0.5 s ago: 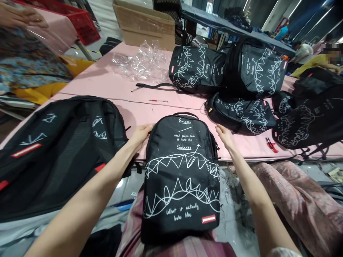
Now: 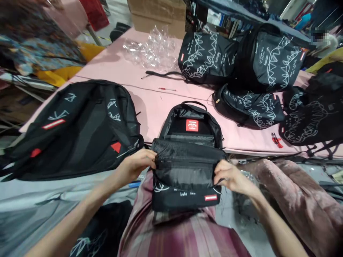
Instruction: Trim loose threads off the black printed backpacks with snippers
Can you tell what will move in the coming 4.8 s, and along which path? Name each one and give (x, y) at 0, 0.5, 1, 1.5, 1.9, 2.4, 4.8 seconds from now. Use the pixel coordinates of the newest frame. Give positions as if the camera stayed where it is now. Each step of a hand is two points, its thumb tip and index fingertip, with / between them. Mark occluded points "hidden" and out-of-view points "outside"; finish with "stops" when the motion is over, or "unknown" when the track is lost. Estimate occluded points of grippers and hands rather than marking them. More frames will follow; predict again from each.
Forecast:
left hand: (149, 161)/(154, 168) (143, 175)/(152, 178) (191, 150)/(191, 149) (190, 161)/(190, 160) (171, 147)/(172, 139) (173, 151)/(177, 147) unknown
right hand: (215, 180)/(215, 183) (215, 191)/(208, 192) (213, 204)/(209, 204) (199, 141)/(197, 137) (209, 144)/(207, 145) (202, 136)/(201, 138) (229, 150)/(228, 151)

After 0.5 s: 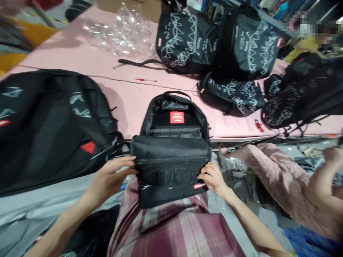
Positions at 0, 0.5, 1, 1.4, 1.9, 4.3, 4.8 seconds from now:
black backpack with white print: (171, 151) (173, 153) (175, 153) (176, 154) (176, 155) (178, 150) (180, 150)
left hand: (124, 171)/(136, 173) (178, 142)/(178, 140) (177, 152)/(178, 151) (157, 141)/(157, 132) (160, 144)/(163, 140) unknown
right hand: (204, 176)/(198, 179) (203, 189)/(199, 189) (186, 132)/(184, 128) (196, 134)/(195, 135) (189, 127)/(188, 129) (216, 137)/(216, 139) (217, 140)/(216, 139)

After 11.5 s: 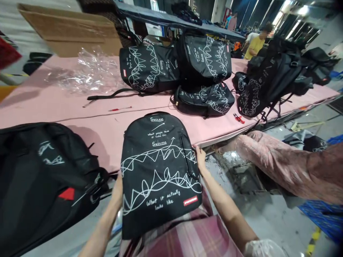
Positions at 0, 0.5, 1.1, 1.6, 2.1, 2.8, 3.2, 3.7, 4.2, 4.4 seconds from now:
black backpack with white print: (160, 171) (160, 169) (163, 168) (161, 168) (158, 169) (163, 169) (164, 169) (113, 163) (133, 166) (144, 169)
small dark thread snippers: hidden hidden hidden hidden hidden hidden hidden (191, 157) (167, 183) (172, 195)
right hand: (197, 146)/(193, 147) (196, 166)/(196, 163) (182, 129)/(183, 127) (193, 149)/(188, 147) (190, 174)/(183, 165) (193, 150)/(184, 141) (197, 170)/(193, 168) (178, 152)/(168, 148) (165, 189)/(166, 182) (171, 191)/(174, 193)

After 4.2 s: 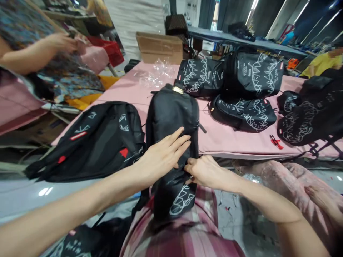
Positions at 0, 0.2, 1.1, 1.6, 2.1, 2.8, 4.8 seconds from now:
black backpack with white print: (173, 151) (178, 157) (178, 159) (182, 158) (182, 156) (182, 158) (179, 152)
small dark thread snippers: (191, 177) (193, 190) hidden hidden hidden (195, 186) hidden
left hand: (177, 156)/(187, 145) (183, 155)/(194, 147) (172, 193)/(163, 197) (168, 202)/(154, 201) unknown
right hand: (189, 181)/(191, 176) (192, 186)/(194, 189) (181, 199)/(183, 202) (185, 201)/(180, 197) (186, 196)/(181, 194) (181, 192)/(181, 191) (209, 161)/(205, 159)

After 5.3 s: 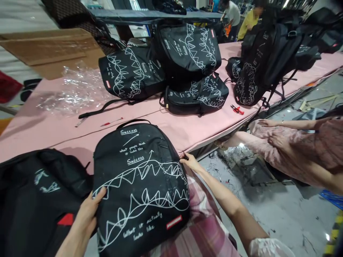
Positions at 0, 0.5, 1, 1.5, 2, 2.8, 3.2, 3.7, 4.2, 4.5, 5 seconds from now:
black backpack with white print: (140, 186) (150, 181) (140, 186) (123, 208) (124, 210) (119, 208) (111, 215) (119, 212) (147, 199) (147, 196) (130, 197)
small dark thread snippers: hidden (175, 149) (174, 158) (153, 159) (134, 198) (159, 175) (152, 179) (141, 186) (178, 171) (174, 177) hidden
left hand: (112, 189)/(109, 187) (116, 178)/(118, 176) (134, 173)/(126, 153) (136, 152)/(147, 138) (135, 174)/(139, 148) (116, 191)/(119, 201) (104, 208)/(98, 207) (118, 214)/(108, 210) (147, 192)/(142, 195) (145, 207)/(152, 190) (120, 230)/(138, 222)
right hand: (180, 160)/(180, 159) (163, 158)/(169, 158) (162, 163)/(168, 164) (139, 172)/(148, 170) (126, 213)/(130, 208) (147, 188)/(151, 188) (141, 191)/(148, 191) (137, 214)/(146, 198) (175, 191)/(173, 183) (169, 199)/(173, 187) (159, 205)/(160, 207)

